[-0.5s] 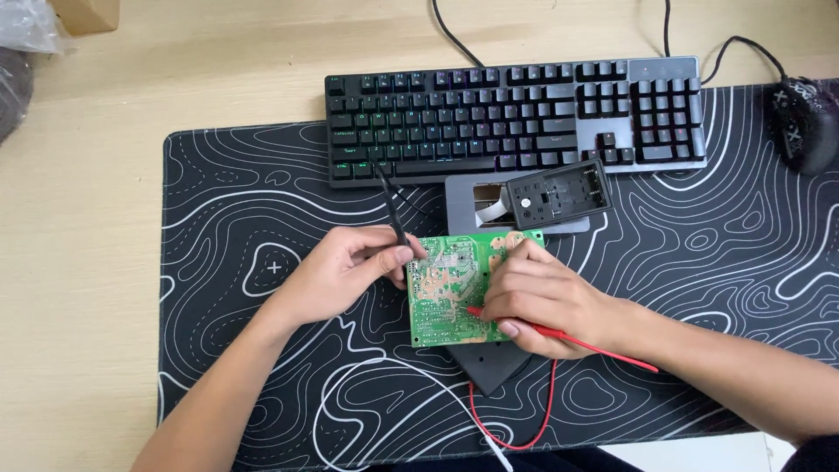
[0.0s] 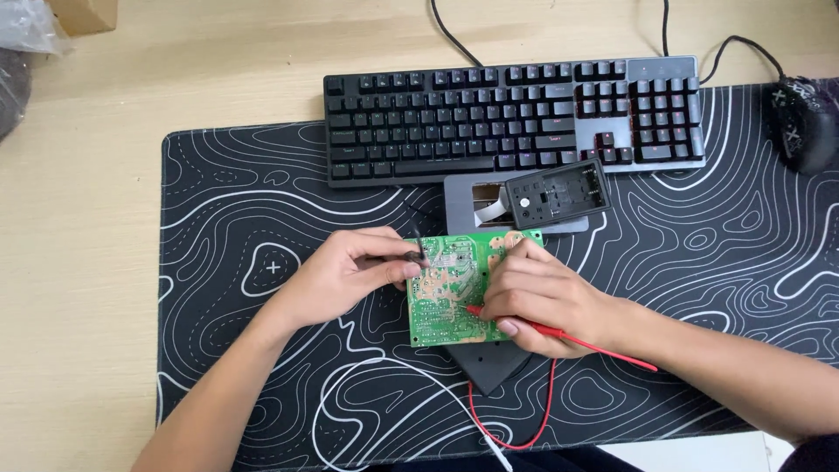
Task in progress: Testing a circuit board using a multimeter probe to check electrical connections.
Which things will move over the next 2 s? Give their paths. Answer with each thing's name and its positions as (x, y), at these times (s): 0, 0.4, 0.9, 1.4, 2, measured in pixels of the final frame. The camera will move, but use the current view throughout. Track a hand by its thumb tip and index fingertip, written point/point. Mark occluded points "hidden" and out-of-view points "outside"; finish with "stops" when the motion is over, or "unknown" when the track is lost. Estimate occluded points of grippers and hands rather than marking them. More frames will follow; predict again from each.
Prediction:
black multimeter probe: (421, 252) (400, 228) (394, 225) (423, 251) (422, 246)
left hand: (413, 268)/(429, 255) (409, 254)/(427, 248) (405, 248)/(423, 248) (411, 263)/(428, 251) (415, 261)/(431, 251)

